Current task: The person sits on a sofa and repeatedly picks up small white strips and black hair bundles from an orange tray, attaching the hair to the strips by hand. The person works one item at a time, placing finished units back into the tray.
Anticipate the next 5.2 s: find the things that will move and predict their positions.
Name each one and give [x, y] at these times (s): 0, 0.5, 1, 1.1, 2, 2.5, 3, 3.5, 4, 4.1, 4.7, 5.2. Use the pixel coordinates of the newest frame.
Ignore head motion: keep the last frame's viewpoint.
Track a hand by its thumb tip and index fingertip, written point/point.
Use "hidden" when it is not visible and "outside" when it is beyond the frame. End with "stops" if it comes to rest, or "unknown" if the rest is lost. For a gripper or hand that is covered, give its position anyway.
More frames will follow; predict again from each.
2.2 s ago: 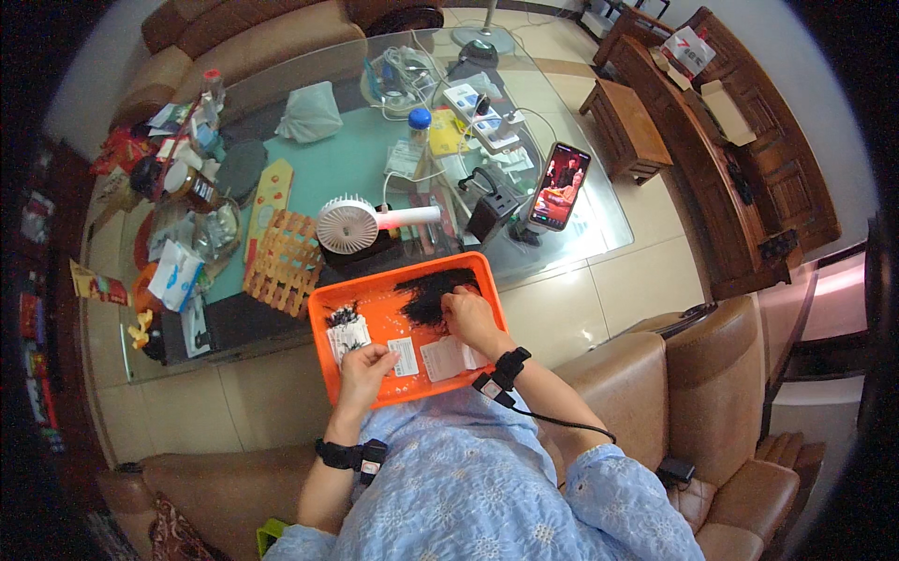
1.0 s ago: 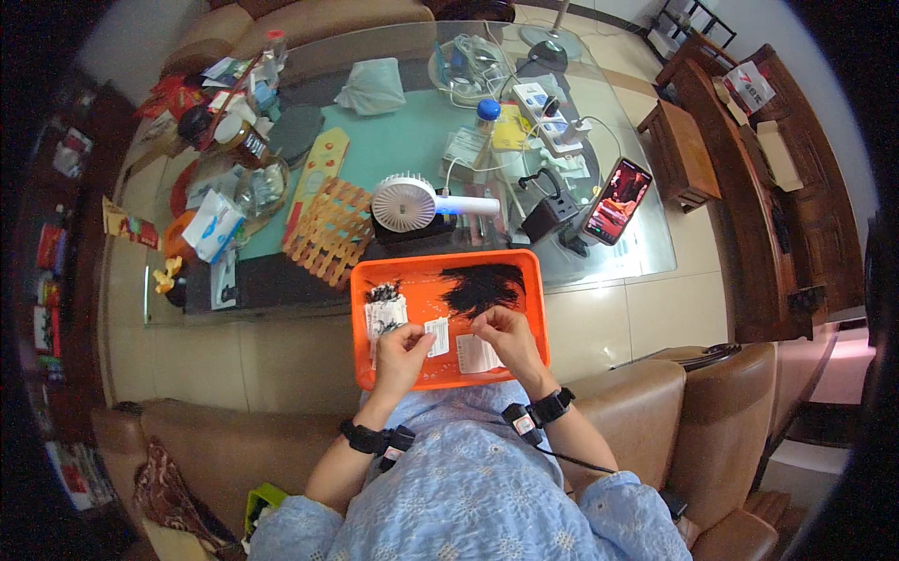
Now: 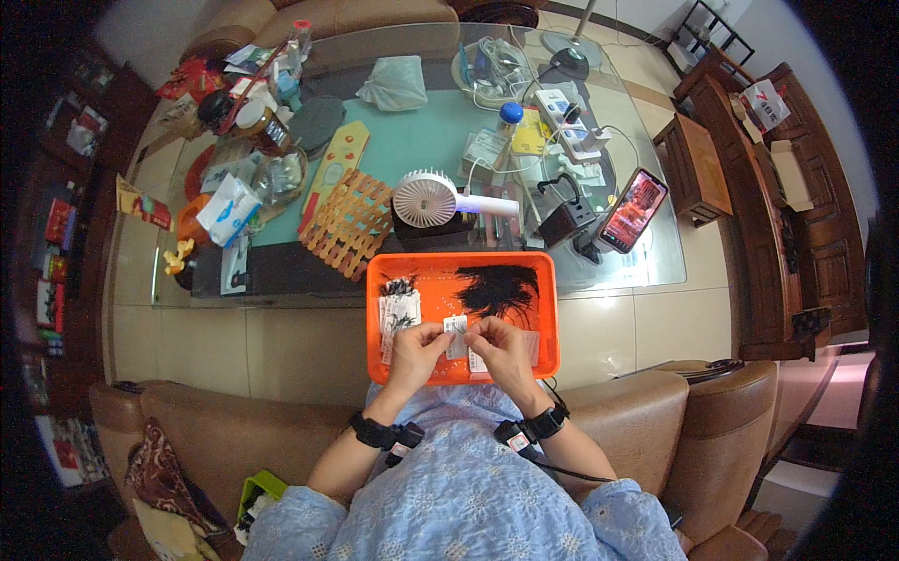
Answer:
white printed paper tag: [455, 337] [457, 339] [464, 343] [464, 342] [441, 320] [440, 353] [479, 340] [446, 354] [442, 353] [448, 353] [467, 366] [471, 371]
left hand: [450, 335]/[450, 337] [452, 337]/[453, 336] [458, 341]/[459, 339] [459, 340]/[461, 339] [438, 295]/[442, 295] [448, 320]/[453, 318] [447, 328]/[451, 324] [443, 328]/[448, 327] [438, 322]/[442, 317] [438, 320]/[441, 316] [427, 328]/[434, 317] [435, 344]/[445, 336]
right hand: [468, 336]/[469, 337] [479, 331]/[479, 335] [472, 334]/[474, 333] [469, 336]/[472, 335] [497, 316]/[495, 293] [458, 348]/[455, 332] [461, 336]/[468, 333] [455, 341]/[458, 339] [448, 338]/[442, 329] [446, 335]/[441, 328] [455, 343]/[455, 350] [459, 348]/[456, 350]

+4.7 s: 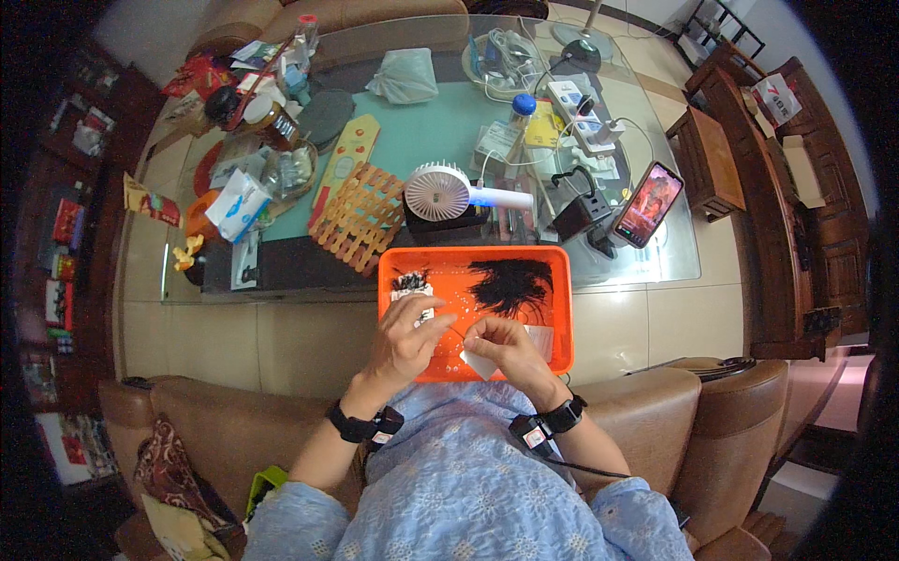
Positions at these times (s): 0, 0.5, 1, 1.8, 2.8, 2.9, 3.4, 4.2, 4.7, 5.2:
white printed paper tag: [479, 363] [483, 368] [482, 369] [476, 368] [492, 350] [492, 353] [471, 374] [460, 378] [464, 374] [420, 350]
thin black string loop: [458, 332] [463, 342] [466, 342] [464, 339] [469, 336] [470, 337] [470, 344] [476, 343] [469, 343] [423, 321]
left hand: [439, 325]/[446, 313] [447, 341]/[457, 333] [455, 343]/[453, 338] [457, 344]/[457, 343] [464, 339]/[464, 334] [464, 338]/[464, 332] [462, 344]/[464, 339] [465, 353]/[461, 327] [466, 352]/[461, 331] [423, 337]/[415, 317]
right hand: [467, 340]/[467, 347] [471, 345]/[468, 347] [476, 341]/[470, 338] [470, 349]/[469, 342] [473, 340]/[479, 340] [474, 340]/[482, 340] [476, 345]/[475, 343] [484, 332]/[481, 335] [478, 341]/[476, 342] [503, 323]/[503, 329]

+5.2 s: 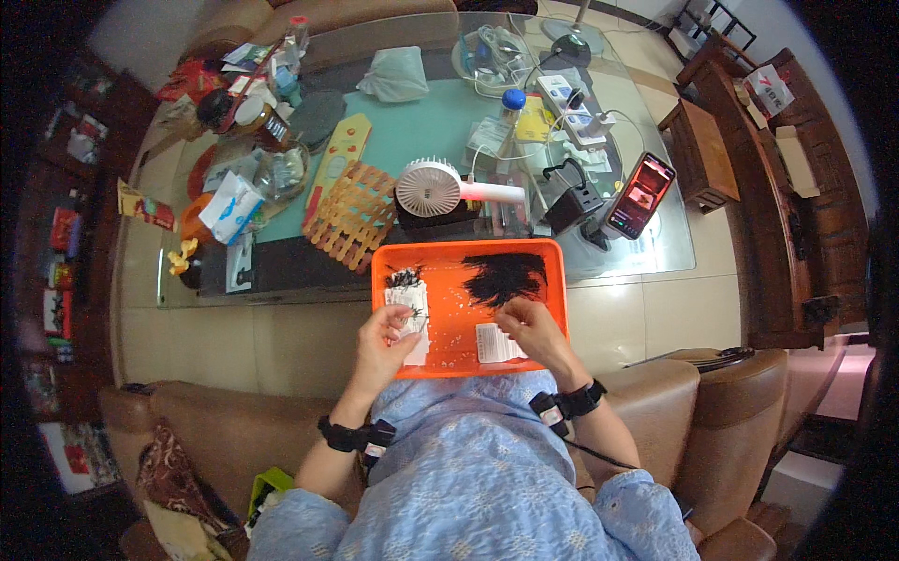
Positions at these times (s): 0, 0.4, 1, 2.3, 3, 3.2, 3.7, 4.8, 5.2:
white printed paper tag: [416, 346] [401, 331] [401, 331] hidden hidden hidden hidden hidden hidden
white printed paper tag: [490, 344] [480, 343] [483, 343] [463, 324] [472, 336] [466, 324] [470, 344] [480, 339] [466, 355]
thin black string loop: hidden hidden hidden [466, 325] [460, 329] [458, 330] [462, 329] [449, 327] [444, 327]
left hand: [418, 333]/[410, 313] [462, 337]/[456, 325] [466, 335]/[462, 330] [455, 319]/[451, 314] [460, 331]/[464, 329] [451, 321]/[453, 321] [448, 324]/[452, 322] [451, 329]/[454, 327] [436, 323]/[438, 321]
right hand: [498, 317]/[498, 324] [494, 345]/[493, 346] [513, 303]/[513, 300] [471, 326]/[477, 314] [466, 331]/[469, 321] [467, 330]/[469, 325] [472, 329]/[471, 329] [460, 335]/[464, 330] [453, 338]/[451, 338]

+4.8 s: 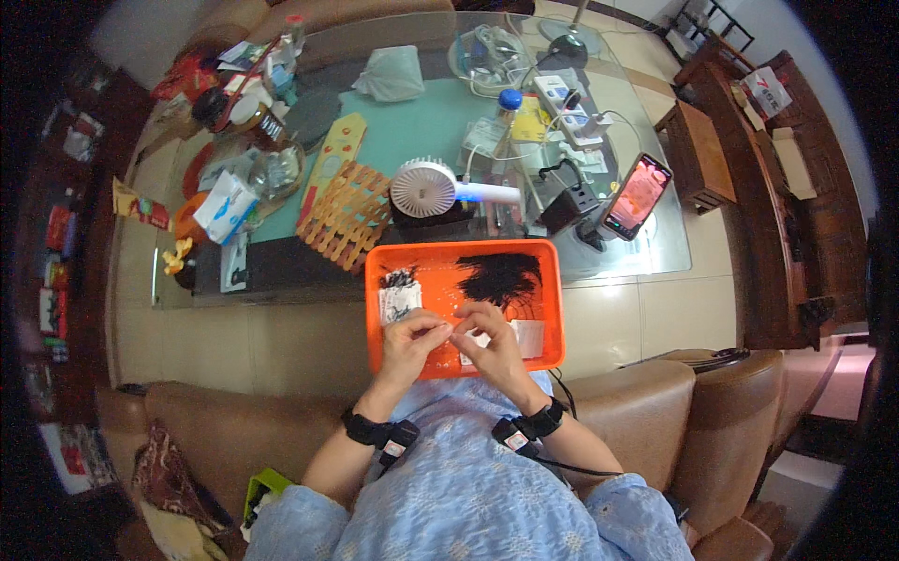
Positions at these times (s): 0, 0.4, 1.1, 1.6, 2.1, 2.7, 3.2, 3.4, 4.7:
white printed paper tag: [475, 341] [460, 357] [471, 363] [468, 372] [465, 353] [457, 354] [469, 356] stops
left hand: [446, 330]/[448, 328] [430, 324]/[433, 322] [422, 327]/[430, 313] [425, 339]/[426, 332] [441, 338]/[441, 336] [440, 336]/[442, 339] [444, 338]/[444, 338] [444, 339]/[444, 339] [449, 333]/[449, 335]
right hand: [455, 336]/[459, 331] [447, 340]/[446, 340] [458, 338]/[457, 339] [452, 348]/[448, 347] [457, 343]/[453, 334] [458, 343]/[454, 335] [457, 339]/[451, 331] [456, 338]/[454, 335] [459, 335]/[457, 338]

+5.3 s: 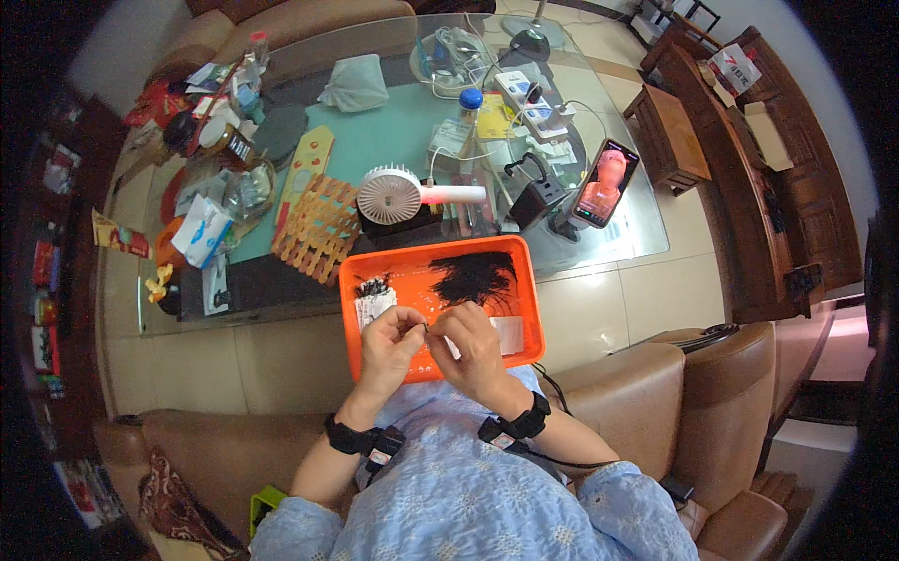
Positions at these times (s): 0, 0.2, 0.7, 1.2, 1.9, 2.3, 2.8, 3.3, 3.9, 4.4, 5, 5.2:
white printed paper tag: [451, 346] [433, 360] [441, 367] [432, 372] [438, 377] [440, 371] [444, 372] hidden hidden hidden hidden hidden
thin black string loop: [426, 328] [424, 334] [434, 338] [433, 339] [436, 346] [440, 340] [437, 339] hidden hidden hidden hidden hidden
left hand: [422, 329]/[424, 323] [416, 333]/[418, 327] [427, 339]/[428, 331] [423, 343]/[419, 324] [430, 357]/[426, 328] [435, 352]/[423, 330] [439, 359]/[430, 340] [418, 344]/[413, 331] [429, 342]/[425, 323] [427, 338]/[426, 322] [432, 338]/[432, 333] [432, 336]/[431, 331]
right hand: [434, 338]/[438, 333] [443, 329]/[444, 325] [441, 337]/[439, 334] [438, 334]/[438, 336] [440, 334]/[442, 336] [447, 340]/[445, 337] [442, 341]/[438, 346] [480, 298]/[479, 303] [480, 310]/[482, 311] [461, 307]/[459, 299] stops

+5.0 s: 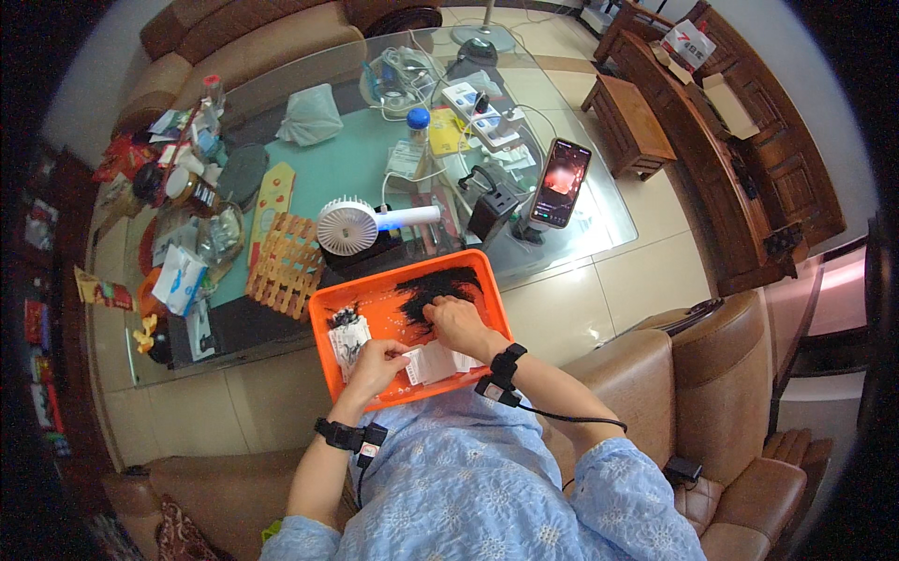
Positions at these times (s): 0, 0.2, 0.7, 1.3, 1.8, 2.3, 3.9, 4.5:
white printed paper tag: [419, 365] [419, 364] [416, 363] [412, 357] [391, 354] [387, 351] [409, 378] [408, 371]
thin black string loop: hidden hidden [431, 322] [420, 344] [408, 359] stops
left hand: [408, 359]/[408, 354] [408, 357]/[407, 352] [408, 350]/[403, 349] [406, 345]/[404, 339] [389, 345]/[392, 352] [386, 345]/[387, 346] [399, 354]/[403, 350] [400, 355]/[405, 351]
right hand: [438, 328]/[434, 319] [438, 327]/[434, 320] [437, 314]/[438, 310] [423, 347]/[425, 347] [422, 361]/[419, 362] [420, 362]/[417, 361] [415, 359]/[414, 354] [409, 355]/[415, 351]

